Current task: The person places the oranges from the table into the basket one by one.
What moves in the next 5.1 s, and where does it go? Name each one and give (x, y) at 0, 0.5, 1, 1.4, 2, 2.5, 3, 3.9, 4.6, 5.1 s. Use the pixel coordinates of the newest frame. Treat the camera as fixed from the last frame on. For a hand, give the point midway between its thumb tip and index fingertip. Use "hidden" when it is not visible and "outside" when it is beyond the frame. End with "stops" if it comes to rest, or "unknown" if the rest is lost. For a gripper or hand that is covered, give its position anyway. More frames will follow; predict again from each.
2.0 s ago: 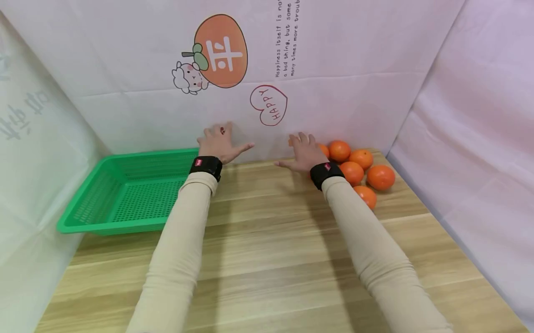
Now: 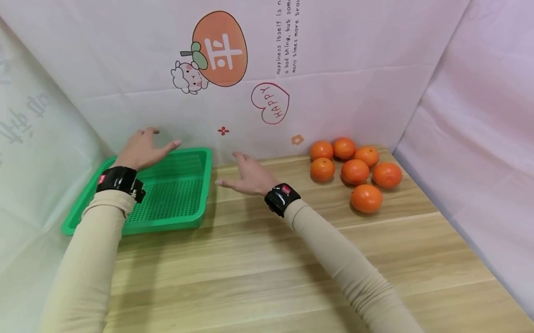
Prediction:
green plastic basket: (142, 191) (142, 191) (142, 191) (142, 191) (149, 190) (148, 190) (148, 190) (151, 189) (161, 189) (168, 188)
left hand: (173, 135) (146, 149) (107, 169) (102, 177) (94, 187) (94, 189) (94, 190) (95, 190) (105, 190) (113, 189)
right hand: (231, 166) (216, 170) (196, 176) (200, 180) (198, 189) (199, 190) (199, 190) (202, 190) (211, 189) (219, 189)

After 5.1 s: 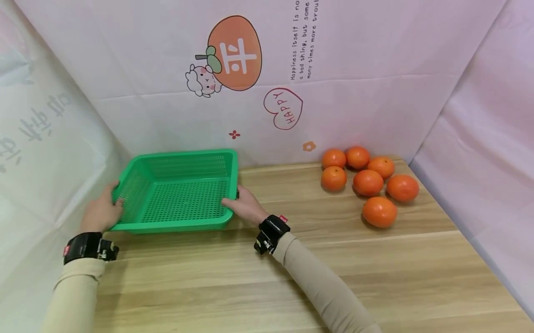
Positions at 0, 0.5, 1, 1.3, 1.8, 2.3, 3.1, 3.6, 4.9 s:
green plastic basket: (178, 191) (183, 190) (191, 189) (197, 188) (205, 188) (213, 187) (224, 186) (233, 185) (259, 183)
left hand: (124, 189) (129, 188) (137, 187) (142, 186) (150, 184) (158, 184) (169, 183) (178, 182) (204, 182)
right hand: (228, 193) (233, 193) (242, 192) (248, 191) (256, 190) (264, 191) (275, 189) (286, 188) (315, 185)

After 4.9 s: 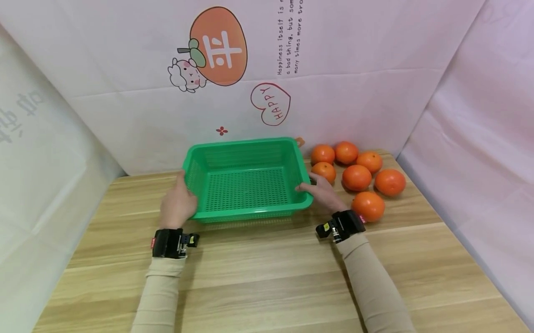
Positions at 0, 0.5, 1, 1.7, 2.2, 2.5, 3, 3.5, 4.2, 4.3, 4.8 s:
right hand: (304, 181) (306, 181) (306, 180) (305, 178) (307, 175) (321, 168) (339, 166) (350, 180) unknown

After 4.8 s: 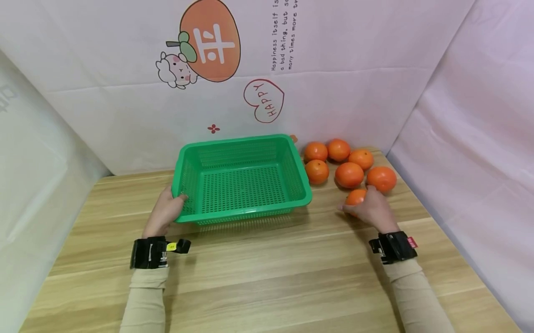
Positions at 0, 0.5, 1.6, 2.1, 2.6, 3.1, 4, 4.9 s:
orange: (361, 203) (360, 202) (361, 200) (362, 199) (361, 197) (358, 192) (349, 183) (341, 177)
right hand: (359, 195) (360, 198) (360, 198) (360, 198) (359, 196) (352, 185) (346, 187) (334, 180)

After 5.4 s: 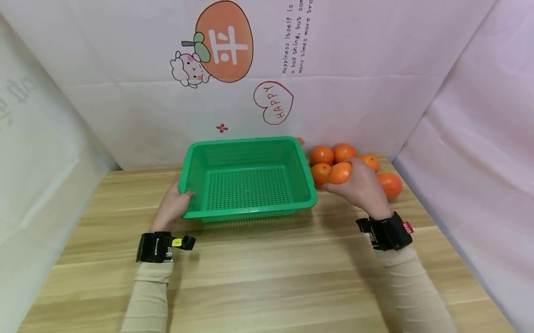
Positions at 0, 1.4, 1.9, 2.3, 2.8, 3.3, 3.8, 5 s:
orange: (343, 176) (316, 166) (305, 164) (298, 162) (290, 161) (285, 161) (276, 160) (262, 160)
right hand: (333, 178) (311, 171) (303, 172) (296, 168) (289, 160) (284, 163) (276, 162) (259, 163)

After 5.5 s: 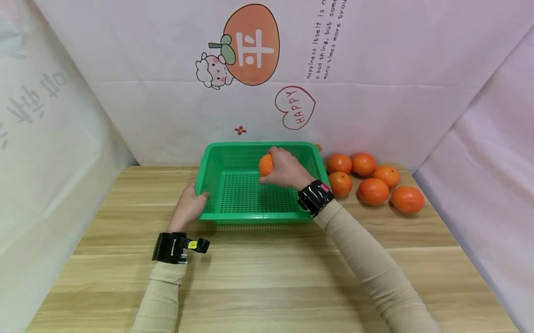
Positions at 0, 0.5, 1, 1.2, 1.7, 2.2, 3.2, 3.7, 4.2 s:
orange: (270, 166) (263, 166) (256, 164) (254, 165) (250, 166) (240, 168) (233, 172) stops
right hand: (268, 169) (261, 170) (254, 167) (252, 168) (248, 167) (239, 169) (231, 173) stops

